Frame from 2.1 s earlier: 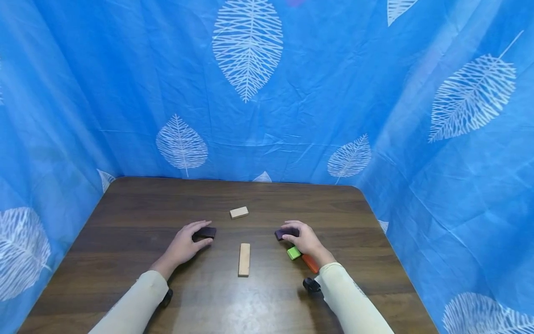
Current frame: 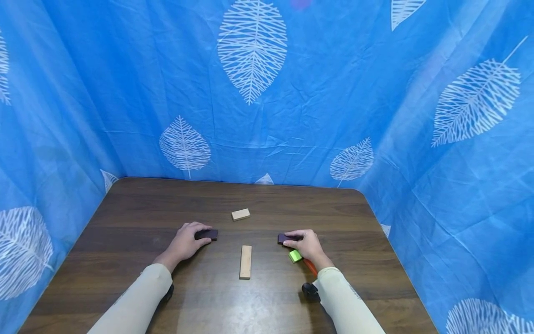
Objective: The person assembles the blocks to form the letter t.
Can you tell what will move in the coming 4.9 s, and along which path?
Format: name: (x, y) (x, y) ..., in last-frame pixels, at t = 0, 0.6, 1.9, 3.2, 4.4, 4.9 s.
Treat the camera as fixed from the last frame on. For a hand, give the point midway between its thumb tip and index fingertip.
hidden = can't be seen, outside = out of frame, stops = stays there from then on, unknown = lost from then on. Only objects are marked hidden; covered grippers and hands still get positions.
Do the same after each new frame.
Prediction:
dark purple block: (208, 234) (213, 234) (238, 239) stops
dark purple block: (287, 238) (288, 238) (288, 239) (288, 240) (260, 240) (259, 242)
left hand: (211, 234) (217, 234) (244, 241) (249, 245) stops
right hand: (286, 240) (285, 240) (286, 240) (286, 241) (258, 243) (254, 244)

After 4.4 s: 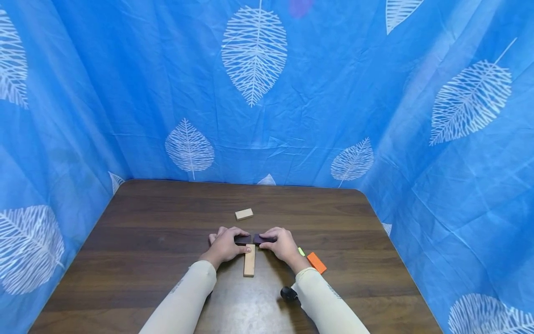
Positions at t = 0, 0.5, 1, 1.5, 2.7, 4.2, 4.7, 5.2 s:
short light wooden block: (244, 213) (244, 213) (244, 213) (244, 213) (247, 214) (252, 225) stops
left hand: (251, 243) (251, 243) (251, 243) (252, 245) (248, 212) (252, 221) stops

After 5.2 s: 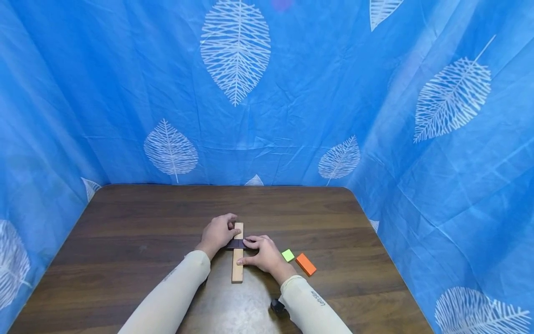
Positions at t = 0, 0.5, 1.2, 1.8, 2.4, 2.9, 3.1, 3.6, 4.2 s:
lime green cube: (288, 255) (288, 255) (288, 255) (288, 255) (288, 255) (287, 255) (284, 256) (280, 256) (252, 283)
left hand: (240, 225) (240, 242) (240, 247) stops
right hand: (241, 252) (241, 253) (241, 252) (266, 247) (287, 260) (286, 260) (284, 260) (279, 260) (252, 289)

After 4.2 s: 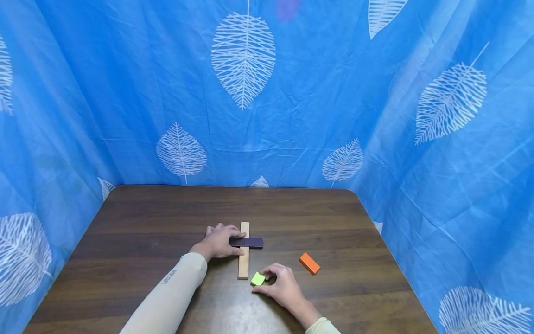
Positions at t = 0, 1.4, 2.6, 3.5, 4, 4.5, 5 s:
lime green cube: (258, 279) (244, 286) stops
orange block: (310, 263) (310, 263) (310, 263) (308, 263) (308, 263) (291, 268) (270, 282)
right hand: (257, 285) (244, 292) (289, 259) (307, 264) (308, 264) (291, 269) (269, 285)

